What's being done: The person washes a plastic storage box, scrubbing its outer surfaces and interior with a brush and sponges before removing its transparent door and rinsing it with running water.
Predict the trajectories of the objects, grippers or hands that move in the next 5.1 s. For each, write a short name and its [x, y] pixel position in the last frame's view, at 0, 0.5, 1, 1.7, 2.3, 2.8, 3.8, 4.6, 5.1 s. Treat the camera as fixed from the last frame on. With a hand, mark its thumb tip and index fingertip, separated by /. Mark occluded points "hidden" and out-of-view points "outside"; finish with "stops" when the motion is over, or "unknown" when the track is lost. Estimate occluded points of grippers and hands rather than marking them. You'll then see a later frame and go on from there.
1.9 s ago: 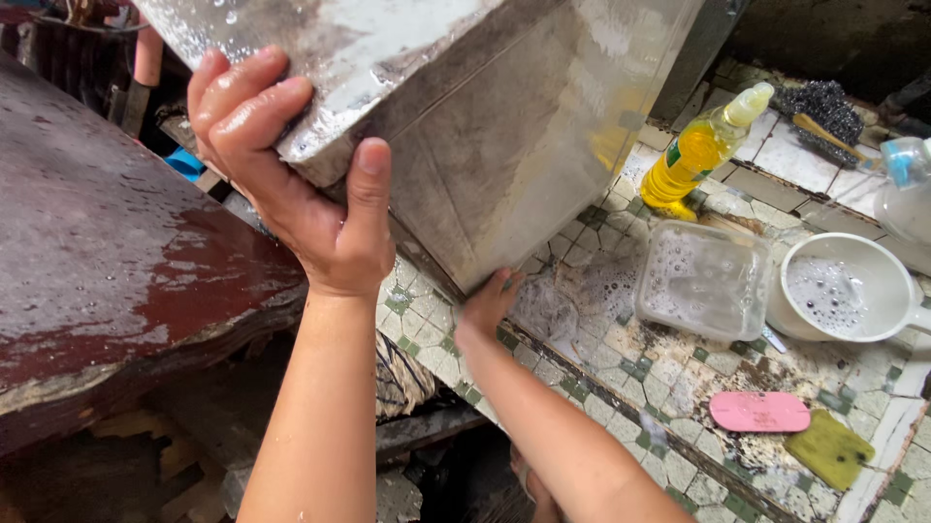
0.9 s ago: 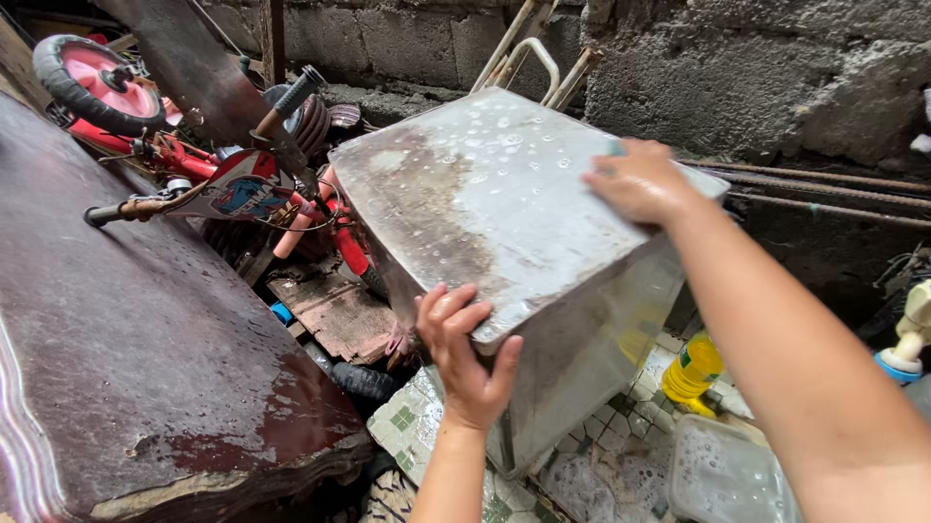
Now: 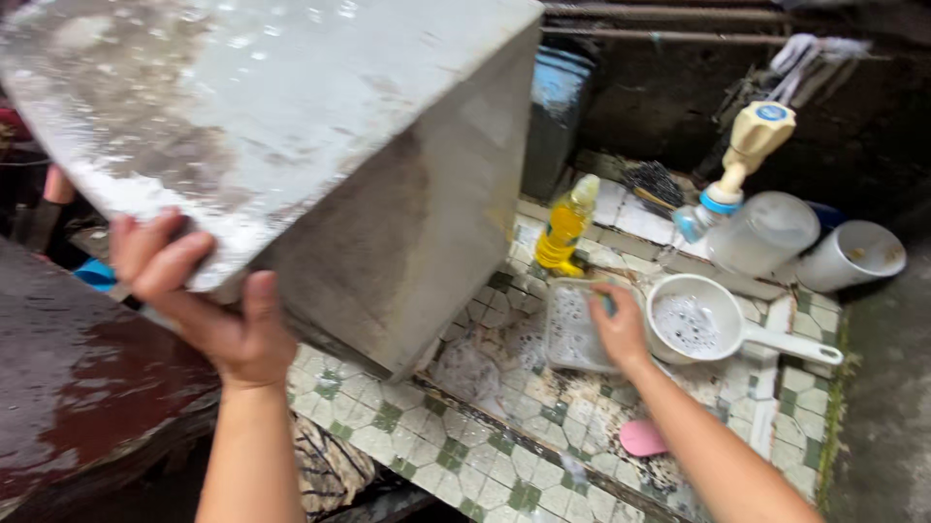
plastic storage box with a transparent door: [313, 153] [330, 166] stops
green and yellow sponge: [602, 301] [611, 314] [700, 321] stops
clear square plastic tub: [585, 327] [585, 327] [585, 327] [585, 327] [586, 336] outside outside [810, 87] [637, 381]
left hand: [274, 273]/[206, 240] [252, 293]/[178, 255] [275, 295]/[183, 299] [547, 443]/[550, 413] [469, 402]/[465, 395] [498, 202]/[514, 136] [270, 122]/[233, 72] [300, 106]/[255, 55] [483, 185]/[532, 117]
right hand: [586, 298]/[591, 284] [610, 323]/[598, 307] [694, 366]/[691, 352] [623, 392]/[609, 359] [629, 385]/[627, 374] outside outside [833, 203]/[856, 200] [655, 419]/[653, 414]

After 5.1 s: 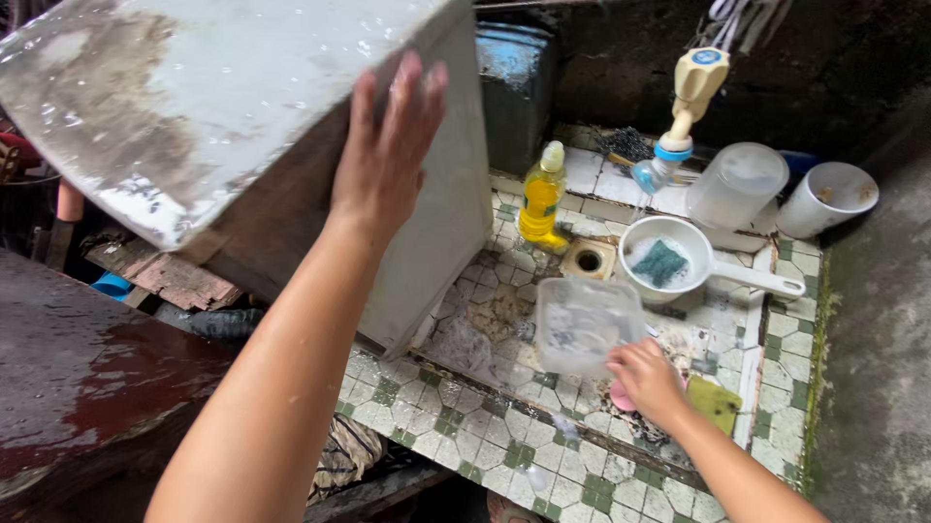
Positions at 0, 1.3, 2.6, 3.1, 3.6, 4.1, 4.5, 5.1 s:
plastic storage box with a transparent door: [276, 138] [276, 138] [329, 170] [314, 169] [278, 200] [297, 202] [286, 204] [292, 178]
clear square plastic tub: [589, 328] [567, 303] stops
pink scrub brush: [626, 394] [626, 394] [487, 261] [432, 325] [423, 344] [377, 368] [388, 353] [375, 311]
left hand: [413, 165]/[441, 102] [523, 379]/[521, 362] [373, 182]/[333, 149] [384, 174]/[337, 144] [352, 189]/[325, 134] [215, 267]/[185, 236] [202, 267]/[173, 235] [209, 269]/[176, 242]
right hand: [612, 362]/[613, 359] [648, 300]/[646, 293] [486, 256]/[491, 245] [447, 296]/[449, 287] [422, 337]/[424, 330] [367, 357]/[388, 338] [369, 350]/[393, 332] [353, 331]/[381, 293]

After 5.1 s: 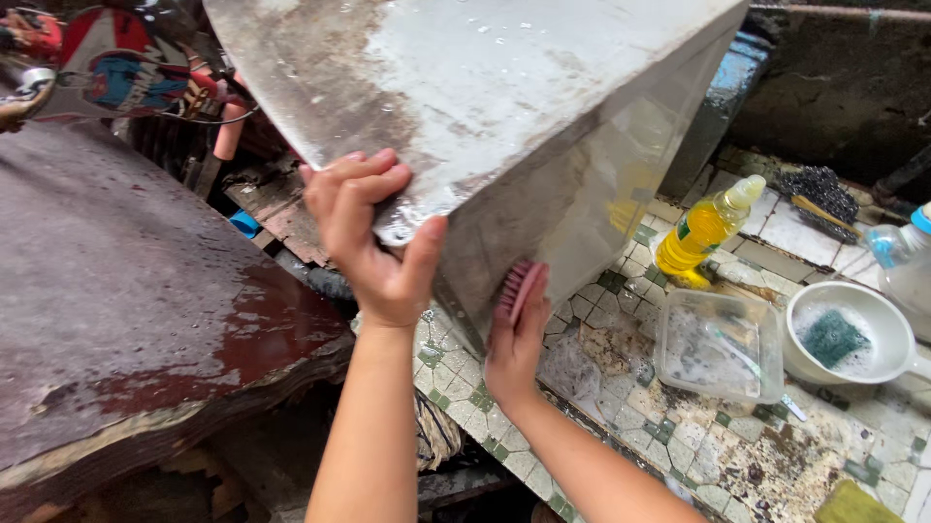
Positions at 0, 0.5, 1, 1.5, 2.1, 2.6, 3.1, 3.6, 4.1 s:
plastic storage box with a transparent door: [487, 131] [495, 119] [490, 131] [498, 134] [514, 114] [506, 129] [507, 94] [463, 127] [501, 121]
pink scrub brush: [521, 292] [681, 137] outside outside outside outside [773, 160] [614, 285] [669, 287]
left hand: [444, 220]/[405, 182] [627, 174]/[575, 154] [475, 165]/[465, 117] [444, 154]/[445, 126] [460, 154]/[451, 119] [444, 156]/[437, 120] [289, 57]/[233, 78] [225, 123]/[207, 109] [225, 94]/[184, 68]
right hand: [506, 310]/[540, 275] [667, 185]/[730, 105] outside outside [352, 20]/outside outside [755, 173]/[814, 125] [552, 326]/[664, 239] [607, 306]/[700, 245]

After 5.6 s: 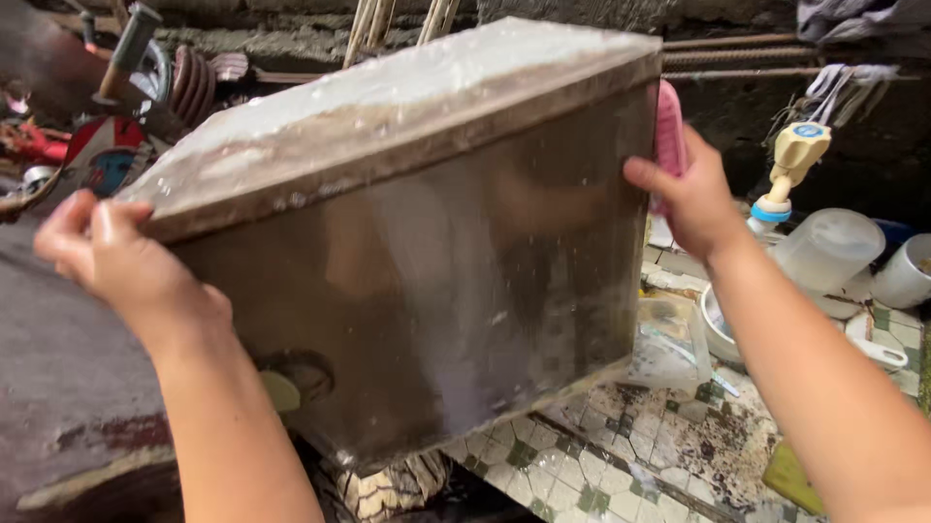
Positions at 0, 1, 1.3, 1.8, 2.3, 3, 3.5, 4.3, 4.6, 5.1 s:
plastic storage box with a transparent door: [422, 240] [392, 221] [396, 218] [396, 252] [436, 269] [419, 278] [500, 264] [500, 264] [500, 264] [425, 287]
pink scrub brush: [668, 142] [652, 322] [580, 337] [638, 327] [697, 218] [704, 316] [719, 344] [734, 299] [737, 287] [617, 191]
left hand: [136, 216]/[88, 209] [153, 113]/[57, 125] [140, 100]/[31, 107] [195, 125]/[119, 135] [254, 226]/[159, 245] [296, 287]/[234, 275] [607, 382]/[561, 310] [648, 438]/[637, 398] [509, 411]/[463, 358] [510, 459]/[431, 357]
right hand: [625, 167]/[628, 123] [623, 302]/[650, 294] [573, 321]/[560, 309] [613, 316]/[603, 304] [647, 241]/[691, 218] [678, 326]/[704, 319] [698, 356]/[734, 325] [720, 316]/[730, 295] [722, 304]/[736, 264] [590, 219]/[587, 187]

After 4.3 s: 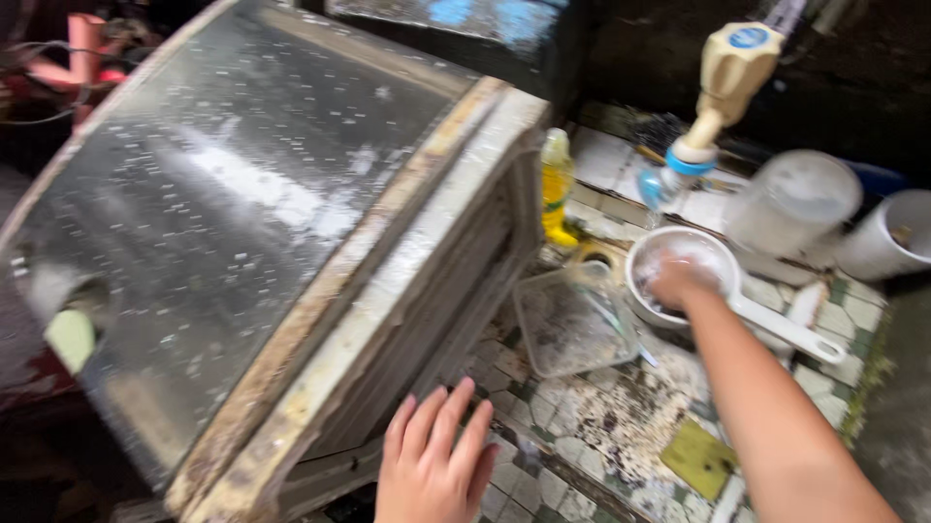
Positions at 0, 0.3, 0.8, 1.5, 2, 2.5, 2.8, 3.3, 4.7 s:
plastic storage box with a transparent door: [284, 254] [284, 254] [186, 283] [153, 300] [102, 340] [129, 355] [122, 346] [85, 362] [196, 346]
pink scrub brush: [666, 270] [613, 283] [327, 201] [214, 331] [110, 478] [224, 448] outside outside outside
left hand: [485, 448]/[476, 404] [249, 446]/[196, 381] [245, 502]/[162, 378] [248, 520]/[155, 379] outside/[96, 403] outside/[42, 429] outside/[33, 473] outside outside/[131, 500]
right hand: [647, 289]/[665, 265] [604, 293]/[627, 245] [395, 199]/[393, 156] [344, 293]/[342, 243] [275, 377]/[302, 305] [328, 368]/[379, 326] outside [165, 496]/[159, 434] [340, 507]/[312, 485]

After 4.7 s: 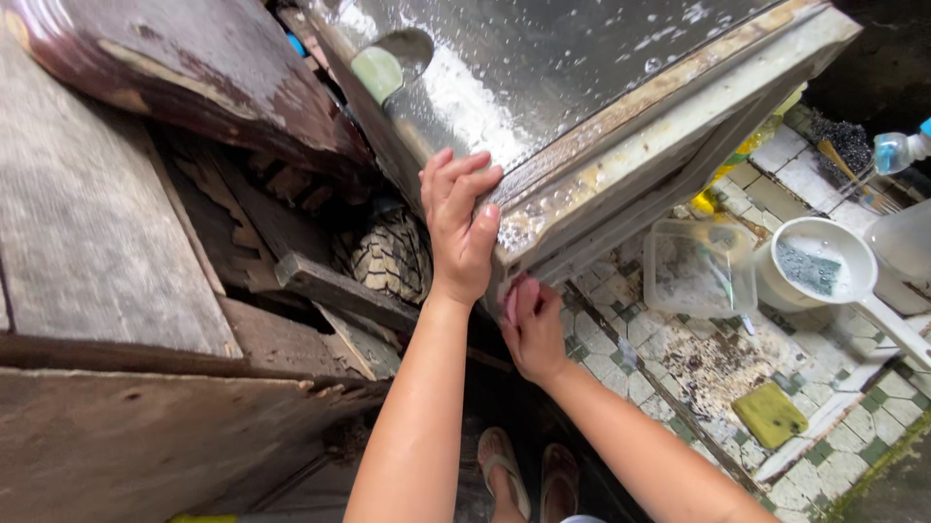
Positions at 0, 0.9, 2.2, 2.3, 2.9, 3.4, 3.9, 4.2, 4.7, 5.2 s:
plastic storage box with a transparent door: [560, 102] [597, 69] [626, 52] [622, 48] [616, 40] [616, 32] [603, 52] [608, 59] [614, 82] [615, 95]
green and yellow sponge: [807, 267] [807, 267] [797, 219] [734, 166] [704, 135] [656, 195] [663, 186] [548, 263] [537, 289] [537, 263]
pink scrub brush: [516, 296] [687, 150] [728, 317] stops
left hand: [496, 206]/[498, 173] [577, 208]/[520, 155] [613, 188]/[607, 104] [606, 191]/[600, 108] [567, 208]/[616, 109] [587, 193]/[636, 94] [592, 191]/[639, 93] [593, 184]/[647, 94] [600, 186]/[652, 96] [639, 189]/[656, 95]
right hand: [505, 311]/[516, 272] [638, 167]/[657, 151] [760, 225]/[796, 214] [708, 189]/[751, 169] [675, 151]/[702, 137] [638, 216]/[644, 204] [643, 212]/[646, 195] [535, 287]/[535, 274] [546, 285]/[538, 288] [522, 292]/[531, 281]

